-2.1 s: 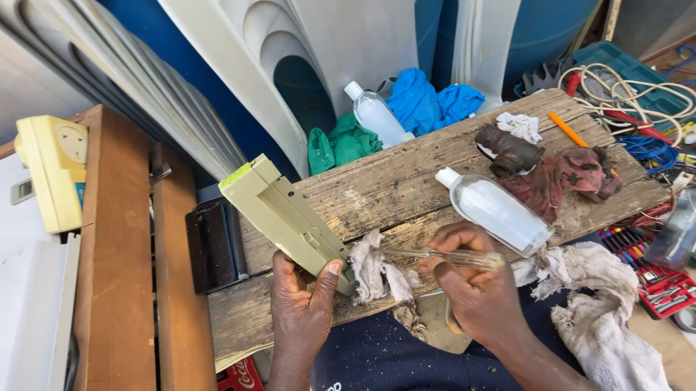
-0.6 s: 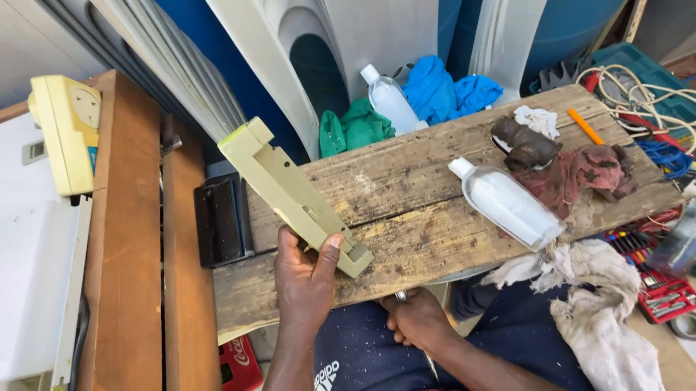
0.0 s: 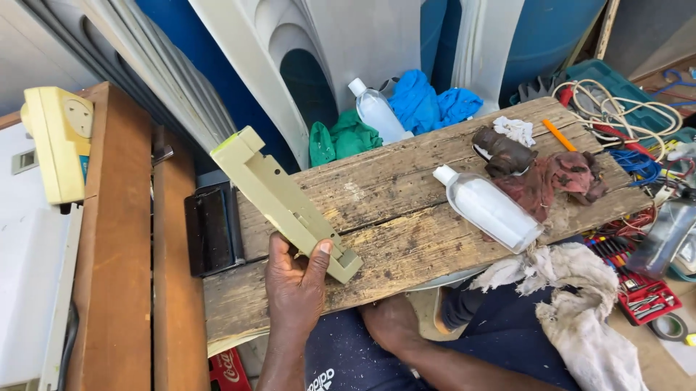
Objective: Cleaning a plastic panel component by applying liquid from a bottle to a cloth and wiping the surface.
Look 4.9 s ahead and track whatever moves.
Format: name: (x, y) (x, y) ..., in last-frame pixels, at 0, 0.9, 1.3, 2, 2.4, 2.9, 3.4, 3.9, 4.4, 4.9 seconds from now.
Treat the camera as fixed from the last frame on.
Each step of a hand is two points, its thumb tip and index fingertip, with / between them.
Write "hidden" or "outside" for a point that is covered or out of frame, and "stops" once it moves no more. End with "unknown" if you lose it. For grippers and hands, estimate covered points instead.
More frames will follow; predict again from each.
beige plastic panel: (285, 203) (314, 186) (302, 187) (300, 195) (303, 191) (337, 198) (331, 176) (335, 168) (337, 172) (339, 163)
clear-handled screwdriver: (414, 371) (403, 238) (393, 240) (439, 269) (443, 252) (441, 278) (425, 292) (436, 274) (450, 268) (437, 272)
small dirty white rag: hidden (384, 275) (381, 282) (382, 279) (380, 284) (371, 290) (366, 277) (377, 295) (375, 279) (374, 274)
left hand: (325, 245)/(311, 231) (350, 239)/(333, 225) (352, 253)/(323, 226) (353, 264)/(331, 237) (352, 267)/(330, 236) (353, 240)/(352, 218) (345, 217)/(342, 201) (350, 211)/(343, 191) (351, 216)/(345, 199) (354, 209)/(349, 195)
right hand: (358, 302)/(369, 298) (385, 252)/(393, 219) (374, 252)/(391, 223) (434, 225)/(414, 236) (414, 260)/(413, 251) (393, 276)/(385, 270) (382, 270)/(384, 266) (388, 278)/(381, 277) (390, 256)/(391, 254) (384, 256)/(379, 250)

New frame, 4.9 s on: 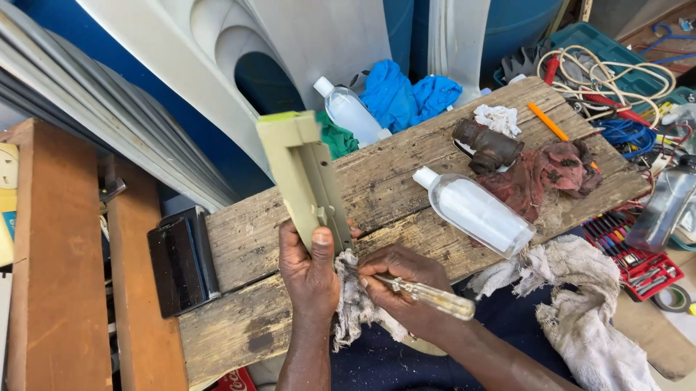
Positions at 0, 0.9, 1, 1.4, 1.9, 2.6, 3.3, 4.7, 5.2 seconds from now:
beige plastic panel: (306, 185) (299, 181) (298, 174) (303, 189) (300, 189) (290, 189) (298, 187) stops
clear-handled screwdriver: (424, 293) (429, 297) (425, 293) (423, 260) (432, 275) (436, 292) (445, 267) (454, 273) (425, 288)
small dirty white rag: (357, 302) (361, 287) (360, 284) (371, 311) (378, 307) (373, 307) (375, 308) (371, 285) (359, 285)
left hand: (327, 235)/(321, 217) (322, 230)/(314, 212) (322, 228)/(315, 211) (322, 232)/(312, 212) (320, 231)/(313, 212) (312, 229)/(309, 211) (316, 227)/(309, 207) stops
right hand: (366, 280)/(360, 274) (368, 273)/(364, 265) (369, 271)/(365, 265) (376, 285)/(376, 287) (374, 271)/(369, 269) (376, 288)/(363, 278) (382, 276)/(377, 275) (391, 263)/(380, 263) (369, 274)/(357, 267)

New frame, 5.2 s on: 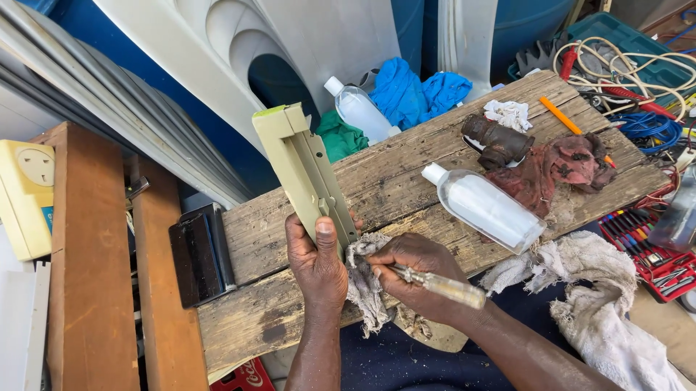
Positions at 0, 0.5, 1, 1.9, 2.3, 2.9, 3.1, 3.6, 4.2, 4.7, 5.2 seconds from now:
beige plastic panel: (306, 179) (318, 184) (316, 184) (315, 182) (312, 175) (315, 176) (313, 174) (329, 175) (321, 184) (324, 179) (318, 175)
clear-handled screwdriver: (432, 282) (448, 270) (440, 259) (433, 278) (426, 281) (457, 248) (433, 263) (436, 276) (446, 288) (452, 284) (447, 291)
small dirty white rag: (367, 279) (372, 283) (371, 283) (370, 288) (371, 280) (383, 279) (378, 274) (381, 296) (371, 296) (375, 291) (376, 285)
left hand: (327, 224)/(323, 206) (339, 225)/(331, 206) (335, 228)/(327, 210) (337, 225)/(332, 207) (331, 221)/(326, 206) (328, 215)/(330, 201) (329, 216)/(330, 202) (343, 219)/(337, 202) stops
right hand: (376, 268)/(365, 261) (380, 269)/(370, 266) (377, 271)/(373, 267) (380, 264)/(368, 260) (378, 262)/(366, 252) (394, 254)/(390, 253) (382, 259)/(377, 258) (384, 280)/(378, 282) (396, 261)/(391, 258) (391, 259)/(382, 253) (389, 260)/(380, 251)

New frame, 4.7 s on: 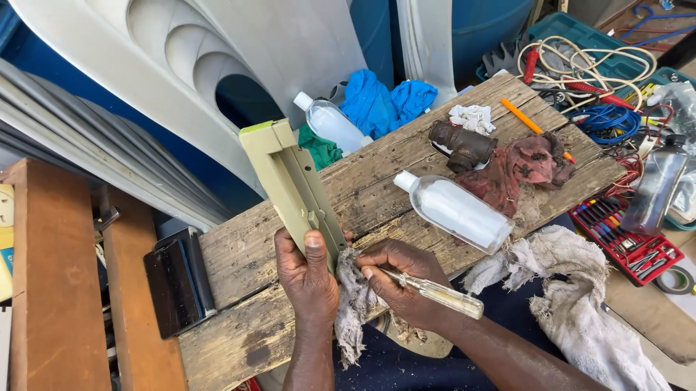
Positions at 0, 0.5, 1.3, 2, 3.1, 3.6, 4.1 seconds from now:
beige plastic panel: (294, 194) (287, 191) (287, 193) (279, 209) (265, 218) (281, 198) (315, 254)
clear-handled screwdriver: (427, 289) (423, 295) (419, 291) (419, 297) (443, 299) (399, 320) (448, 236)
small dirty white rag: (352, 302) (354, 296) (353, 295) (349, 301) (362, 291) (355, 314) (347, 270)
left hand: (313, 235)/(309, 221) (311, 235)/(307, 220) (309, 235)/(302, 220) (282, 255)/(296, 222) (271, 249)/(279, 222) (286, 242)/(303, 224) (302, 260)/(309, 251)
right hand: (366, 269)/(357, 263) (364, 270)/(355, 261) (370, 279)/(361, 280) (365, 286)/(347, 283) (378, 276)/(370, 274) (345, 287)/(337, 279) (358, 232)/(356, 227)

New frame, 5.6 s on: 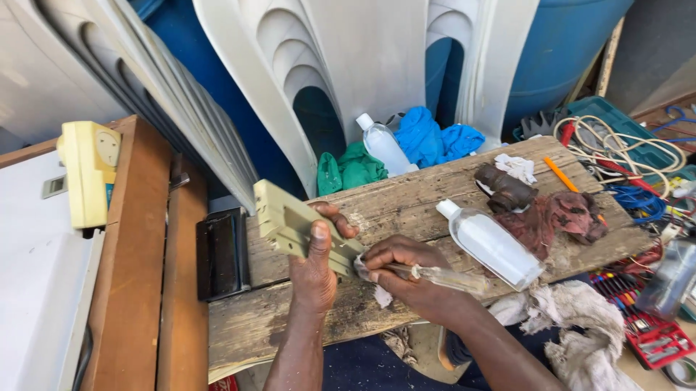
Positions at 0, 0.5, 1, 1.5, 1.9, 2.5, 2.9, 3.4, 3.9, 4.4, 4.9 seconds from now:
beige plastic panel: (308, 230) (312, 222) (317, 220) (304, 215) (309, 232) (314, 226) (313, 222) stops
clear-handled screwdriver: (432, 275) (444, 285) (428, 280) (426, 284) (430, 293) (454, 285) (439, 297) (434, 309) (445, 299) (407, 315) (427, 306)
small dirty white rag: (372, 277) (373, 277) (371, 278) (361, 259) (365, 300) (374, 285) (368, 284) (366, 279) (368, 281) (374, 284) (374, 267)
left hand: (323, 225)/(331, 211) (322, 218)/(333, 204) (328, 221)/(344, 209) (312, 224)/(328, 210) (303, 232)/(326, 214) (317, 229)/(330, 209) (315, 225)/(330, 207) (313, 225)/(328, 207) (316, 222)/(330, 206) stops
right hand: (377, 267)/(368, 270) (384, 279)/(380, 269) (375, 277)/(368, 270) (369, 274)/(368, 279) (376, 290)/(373, 294) (390, 277)/(390, 277) (386, 286)/(380, 287) (378, 283)/(377, 281) (386, 280)/(383, 284) (370, 285)/(375, 262) (383, 265)/(388, 231)

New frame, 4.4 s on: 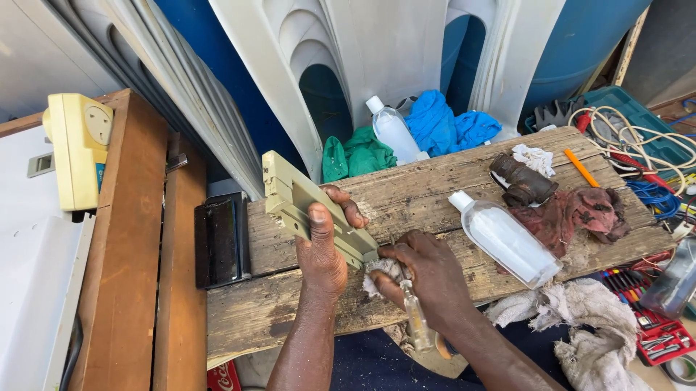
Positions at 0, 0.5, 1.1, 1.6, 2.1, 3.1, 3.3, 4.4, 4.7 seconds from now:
beige plastic panel: (315, 211) (319, 209) (318, 208) (320, 215) (307, 206) (316, 204) (319, 204) (325, 196) (330, 195)
clear-handled screwdriver: (414, 310) (437, 302) (438, 305) (439, 305) (454, 268) (457, 292) (441, 309) (485, 282) (434, 318)
small dirty white rag: (381, 276) (383, 260) (381, 250) (380, 256) (381, 258) (383, 258) (380, 257) (391, 270) (379, 266)
left hand: (320, 209)/(336, 196) (322, 207)/(345, 196) (328, 207)/(339, 194) (322, 218)/(339, 198) (301, 208)/(335, 193) (317, 206)/(335, 190) (320, 205)/(336, 189) (321, 191)/(346, 179) (330, 192)/(355, 181)
right hand: (376, 277)/(382, 254) (393, 258)/(398, 222) (397, 273)/(388, 276) (393, 271)/(385, 273) (400, 256)/(395, 265) (397, 261)/(397, 268) (399, 270)/(394, 270) (423, 261)/(419, 264) (376, 287)/(378, 273)

